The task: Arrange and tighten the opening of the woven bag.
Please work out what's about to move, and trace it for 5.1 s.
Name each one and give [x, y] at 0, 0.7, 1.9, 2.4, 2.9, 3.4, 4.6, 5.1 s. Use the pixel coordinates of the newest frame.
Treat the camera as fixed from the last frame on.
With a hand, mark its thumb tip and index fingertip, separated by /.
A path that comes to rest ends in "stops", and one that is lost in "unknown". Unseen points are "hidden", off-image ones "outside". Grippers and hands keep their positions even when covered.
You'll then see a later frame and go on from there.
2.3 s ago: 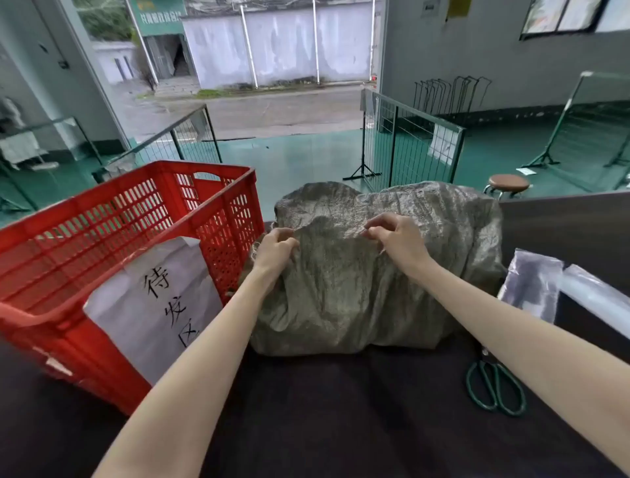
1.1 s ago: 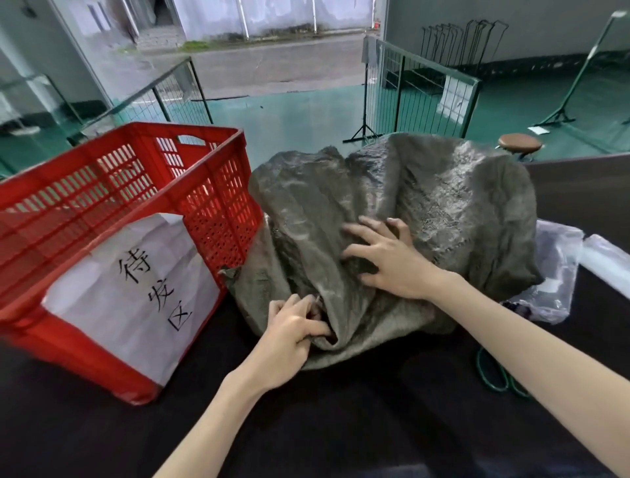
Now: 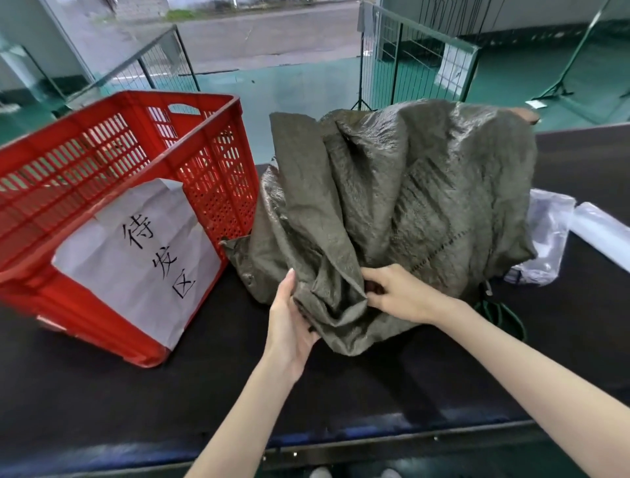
gray-green woven bag: [384, 222] [387, 219] [397, 250] [393, 256] [388, 257] [388, 264] [369, 270] [366, 275]
left hand: [297, 272]/[325, 274] [331, 298]/[320, 265] [359, 314]/[360, 316] [334, 338]/[338, 312] [328, 343]/[329, 309] [338, 298]/[359, 303] [356, 358]/[349, 325] [332, 272]/[345, 274]
right hand: [362, 295]/[342, 285] [344, 234]/[310, 207] [376, 383]/[367, 354] [353, 292]/[340, 260] [431, 287]/[418, 243] [425, 377]/[417, 385] [402, 339]/[426, 285] [421, 326]/[408, 317]

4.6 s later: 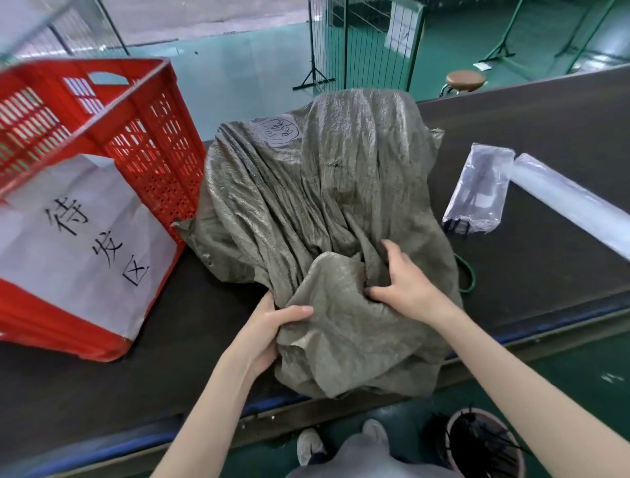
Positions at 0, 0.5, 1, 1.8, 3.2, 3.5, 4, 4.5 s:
gray-green woven bag: [325, 232] [322, 236] [332, 242] [333, 241] [342, 244] [334, 239] [320, 232] [324, 225]
left hand: [317, 316]/[310, 287] [289, 238]/[302, 239] [277, 261]/[296, 249] [291, 253]/[310, 255] [311, 234]/[320, 244] [310, 241]/[316, 237] [308, 218]/[339, 236] [332, 241]/[334, 245]
right hand: [362, 294]/[382, 241] [376, 277]/[363, 271] [326, 306]/[334, 305] [309, 288]/[304, 281] [302, 300]/[291, 261] [360, 256]/[362, 234] [316, 267]/[315, 241] [319, 283]/[313, 276]

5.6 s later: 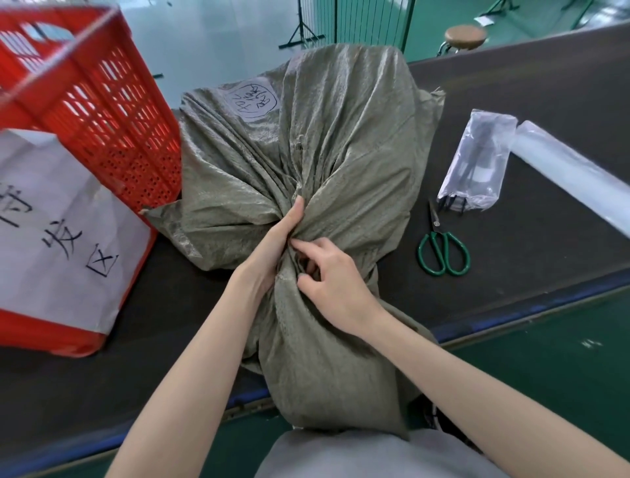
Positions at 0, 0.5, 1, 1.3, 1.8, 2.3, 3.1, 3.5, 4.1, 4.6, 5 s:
left hand: [304, 201]/[333, 218] [324, 233]/[326, 223] [326, 223]/[325, 217] [322, 215]/[332, 224] [313, 257]/[323, 238] [311, 259]/[324, 238] [321, 241]/[342, 248] [312, 229]/[341, 236] [321, 240]/[326, 231] [324, 235]/[337, 244] [322, 222]/[348, 237]
right hand: [300, 271]/[290, 234] [329, 269]/[310, 262] [321, 287]/[329, 238] [301, 271]/[319, 225] [330, 266]/[334, 245] [338, 254]/[334, 265] [337, 235]/[334, 217] [324, 260]/[311, 228] [330, 273]/[355, 245] [336, 280]/[330, 254] [339, 288]/[327, 249]

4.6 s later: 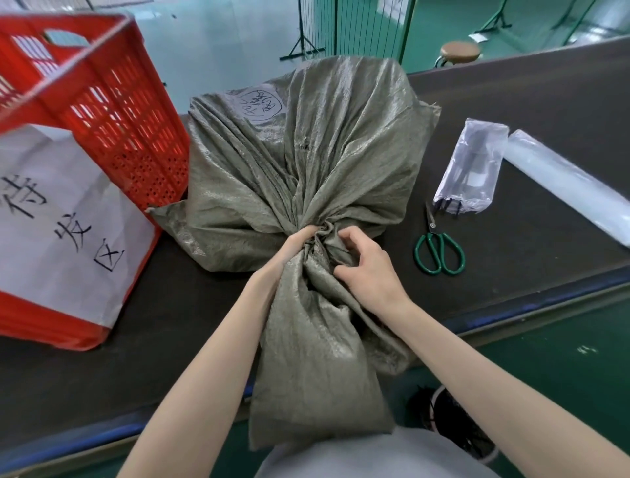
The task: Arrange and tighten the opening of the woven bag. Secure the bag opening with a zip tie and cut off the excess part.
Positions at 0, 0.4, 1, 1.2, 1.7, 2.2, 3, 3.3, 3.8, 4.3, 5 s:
gray-green woven bag: [305, 212] [307, 210] [307, 213] [307, 208] [305, 207] [306, 205] [310, 201] [312, 201] [311, 206] stops
black zip tie: hidden hidden hidden hidden hidden hidden hidden hidden [408, 223] [352, 264] [402, 273]
left hand: [325, 232]/[338, 240] [323, 220]/[349, 233] [335, 239]/[332, 228] [327, 241]/[328, 232] [338, 246]/[341, 240] [331, 250]/[332, 242] [332, 241]/[321, 221] [334, 241]/[330, 220] [337, 260]/[339, 247] [336, 259]/[338, 246] [328, 239]/[317, 235]
right hand: [337, 273]/[331, 248] [340, 280]/[328, 243] [355, 261]/[356, 246] [336, 254]/[336, 223] [329, 267]/[328, 211] [368, 233]/[363, 218] [459, 214]/[461, 210] [447, 209]/[441, 204] [411, 218]/[402, 217] [353, 260]/[354, 260] [347, 269]/[343, 265]

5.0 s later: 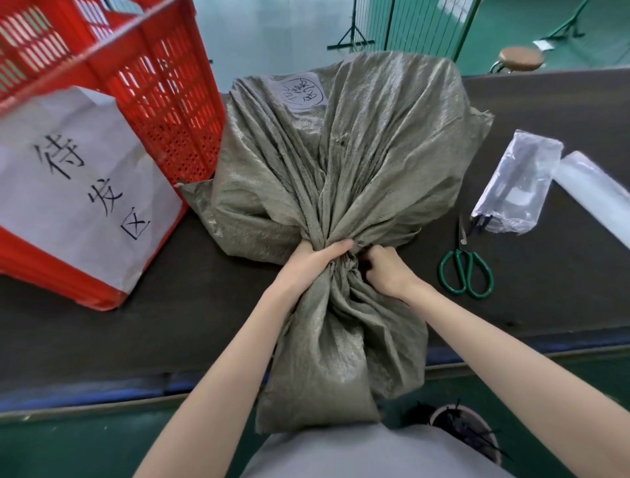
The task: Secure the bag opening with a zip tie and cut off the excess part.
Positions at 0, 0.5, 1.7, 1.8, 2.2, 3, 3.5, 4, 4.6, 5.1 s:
gray-green woven bag: [335, 207] [334, 210] [340, 209] [340, 209] [340, 209] [344, 191] [344, 184] [346, 187] [342, 186] [341, 185]
black zip tie: [422, 288] [461, 301] [275, 243] [278, 238] [401, 211] [337, 151] [368, 134] [378, 135] [373, 143] [364, 151]
left hand: [351, 241]/[340, 234] [312, 266]/[324, 270] [229, 236]/[236, 242] [237, 226]/[237, 231] [312, 195]/[318, 188] [338, 156]/[348, 157] [338, 155]/[351, 153] [343, 164]/[354, 177] [346, 169]/[351, 183] [350, 169]/[354, 183]
right hand: [365, 274]/[362, 268] [366, 265]/[357, 263] [400, 253]/[403, 257] [405, 247]/[410, 251] [413, 199]/[417, 207] [362, 149]/[372, 154] [368, 141]/[377, 143] [376, 139]/[383, 146] [369, 148]/[375, 149] [364, 158]/[365, 155]

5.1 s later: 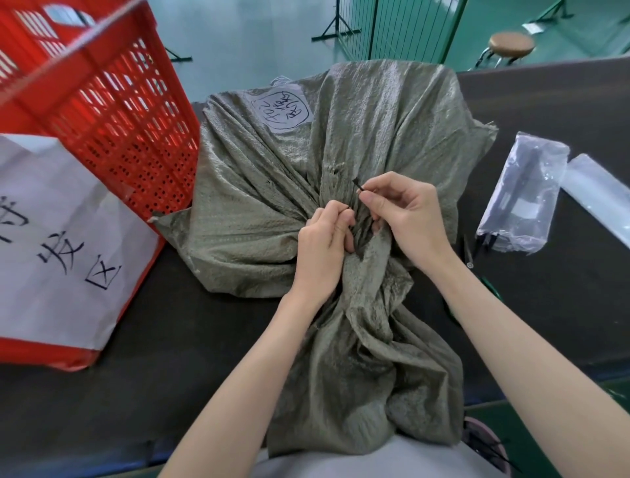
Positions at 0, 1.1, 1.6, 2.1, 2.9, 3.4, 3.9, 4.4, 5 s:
gray-green woven bag: [335, 217] [337, 222] [333, 224] [334, 230] [341, 227] [340, 228] [340, 233] [341, 234] [347, 237]
black zip tie: [360, 187] [366, 217] [368, 222] [381, 210] [401, 193] [339, 212] [336, 217] [330, 236] [282, 233]
green-handled scissors: [477, 279] [477, 279] [477, 279] [477, 279] [477, 279] [477, 279] [469, 286] [470, 289] [497, 271]
left hand: [345, 208]/[350, 224] [345, 211]/[349, 230] [354, 216]/[357, 221] [342, 240]/[334, 246] [348, 246]/[338, 243] [344, 244]/[337, 245] [343, 244]/[339, 248] [336, 241]/[336, 249] [316, 240]/[324, 242]
right hand: [360, 195]/[361, 194] [355, 169]/[386, 203] [362, 178]/[386, 209] [440, 149]/[447, 192] [497, 123]/[497, 174] [500, 197]/[498, 227] [479, 302]/[486, 296] [461, 309]/[493, 296] [480, 296]/[497, 264]

